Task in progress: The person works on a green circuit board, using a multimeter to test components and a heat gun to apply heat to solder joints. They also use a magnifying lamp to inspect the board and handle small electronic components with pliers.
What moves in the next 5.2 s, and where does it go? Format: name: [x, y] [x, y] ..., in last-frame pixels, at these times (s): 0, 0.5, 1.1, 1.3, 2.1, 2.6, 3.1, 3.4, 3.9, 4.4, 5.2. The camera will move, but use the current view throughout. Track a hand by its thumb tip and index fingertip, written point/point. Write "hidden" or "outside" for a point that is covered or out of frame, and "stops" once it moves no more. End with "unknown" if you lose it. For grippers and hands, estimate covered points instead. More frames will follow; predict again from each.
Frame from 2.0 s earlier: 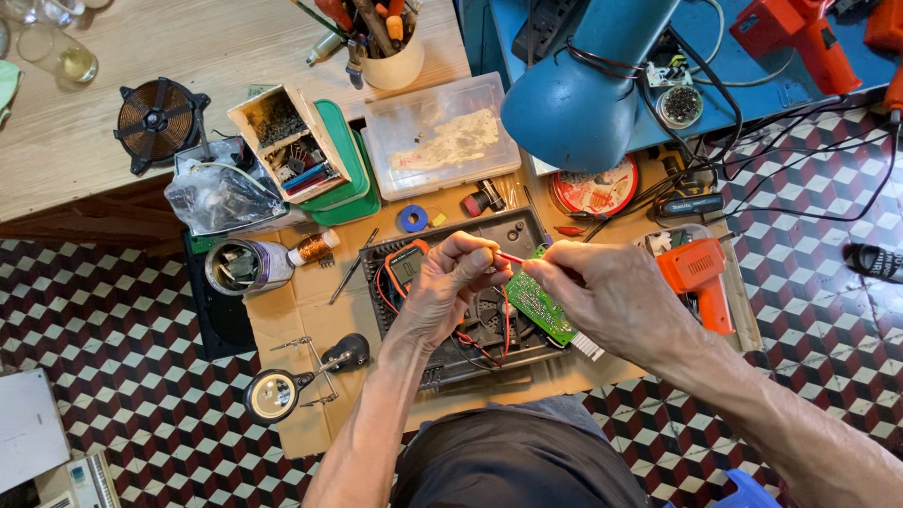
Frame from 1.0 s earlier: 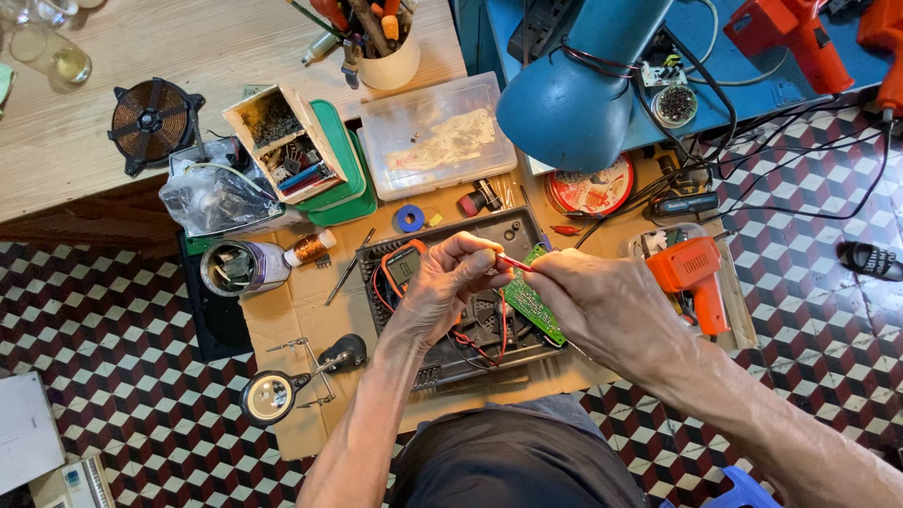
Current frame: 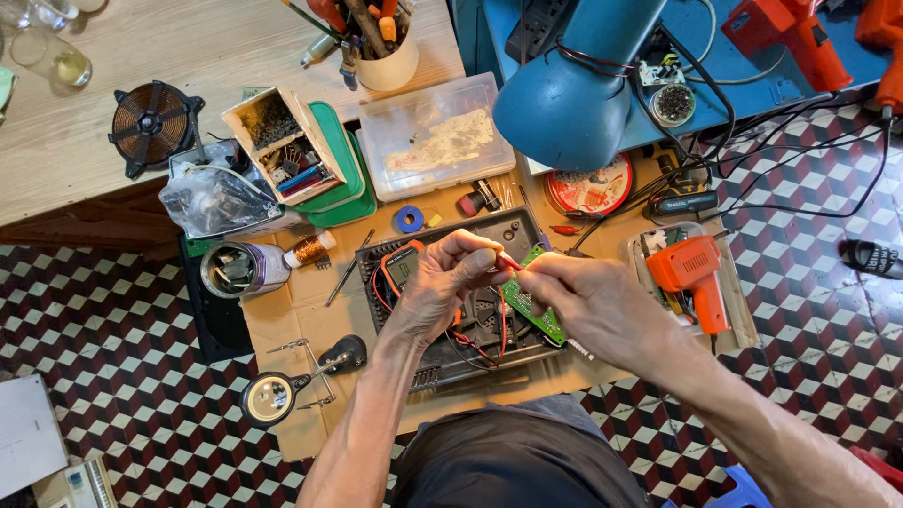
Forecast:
small electronic component: [498, 254] [497, 254] [498, 258] [500, 257] [502, 260] [504, 250] [517, 261] [512, 255] [509, 255] [513, 257] [388, 323]
red and silver scraping tool: [536, 292] [537, 294] [553, 312] [555, 315] [531, 282] [528, 265] [537, 273] hidden hidden hidden hidden
left hand: [483, 255]/[493, 251] [482, 255]/[495, 252] [483, 258]/[496, 254] [485, 256]/[496, 255] [487, 262]/[494, 258] [488, 254]/[498, 251] [499, 263]/[509, 257] [494, 258]/[504, 252] [489, 260]/[501, 256] [493, 261]/[507, 256] [371, 334]/[381, 327]
right hand: [522, 273]/[531, 287] [524, 280]/[521, 285] [530, 276]/[526, 313] [531, 278]/[525, 313] [526, 286]/[536, 289] [531, 281]/[538, 260] [532, 270]/[531, 272] [530, 282]/[531, 265] [541, 282]/[533, 256] [546, 285]/[534, 254] [490, 248]/[484, 241]

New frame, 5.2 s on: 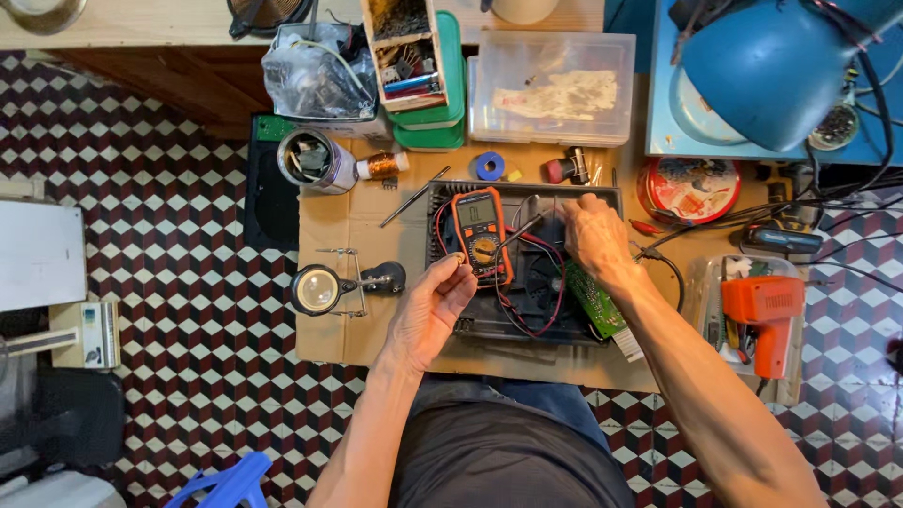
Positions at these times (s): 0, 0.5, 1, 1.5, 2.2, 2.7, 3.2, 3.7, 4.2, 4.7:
small electronic component: [464, 257] [480, 249] [486, 239] [522, 213] [606, 182] [600, 186] [592, 194] [602, 217] [597, 225] [587, 229]
red multimeter probe: hidden [531, 231] [532, 231] [563, 247] [617, 237] [609, 235] [597, 238] [589, 250] [560, 262] [547, 271]
black multimeter probe: [522, 230] [546, 222] [527, 228] [573, 249] [625, 255] [620, 256] [608, 260] [602, 268] [635, 243] [614, 252]
left hand: [445, 262]/[455, 259] [465, 258]/[479, 256] [471, 250]/[483, 242] [505, 221]/[517, 216] [586, 186]/[591, 179] [585, 187]/[588, 182] [581, 194]/[577, 179] [594, 209]/[586, 180] [581, 231]/[579, 186] [574, 238]/[572, 194]
right hand: [572, 220]/[567, 211] [526, 223]/[532, 233] [539, 238]/[544, 235] [571, 256]/[583, 254] [616, 274]/[619, 246] [611, 275]/[609, 247] [596, 277]/[598, 250] [588, 280]/[589, 254] [635, 245]/[617, 223] [610, 253]/[595, 228]

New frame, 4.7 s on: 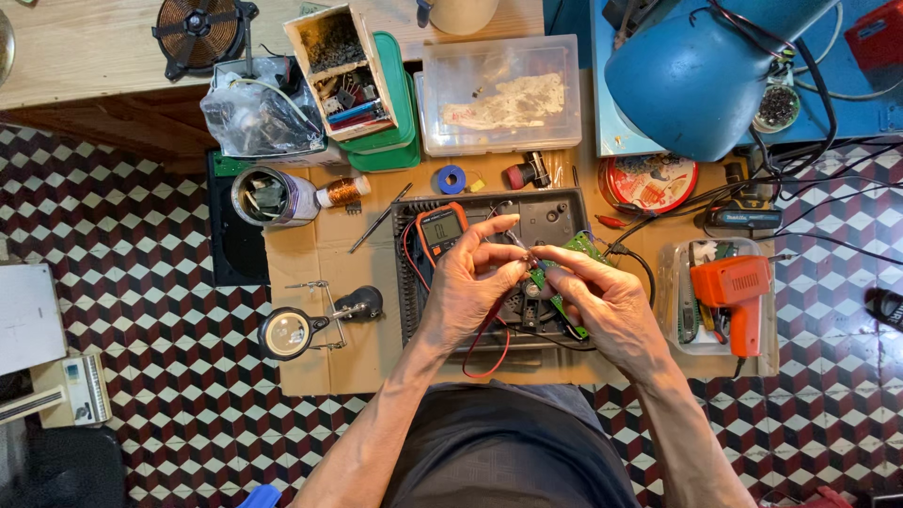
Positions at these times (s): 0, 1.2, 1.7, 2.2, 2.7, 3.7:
small electronic component: [532, 255] [486, 308] [478, 309] [483, 310] [491, 292] [492, 292]
red multimeter probe: [498, 302] [479, 330] stops
black multimeter probe: [559, 278] [509, 319] [503, 320] [510, 321] [513, 318] [515, 315]
left hand: [519, 267]/[513, 220] [482, 317]/[471, 281] [471, 317]/[462, 280] [476, 319]/[469, 279] [485, 303]/[475, 267] [488, 300]/[476, 265]
right hand: [556, 278]/[540, 252] [508, 317]/[495, 306] [502, 317]/[488, 307] [508, 319]/[493, 309] [515, 307]/[500, 292] [513, 303]/[501, 290]

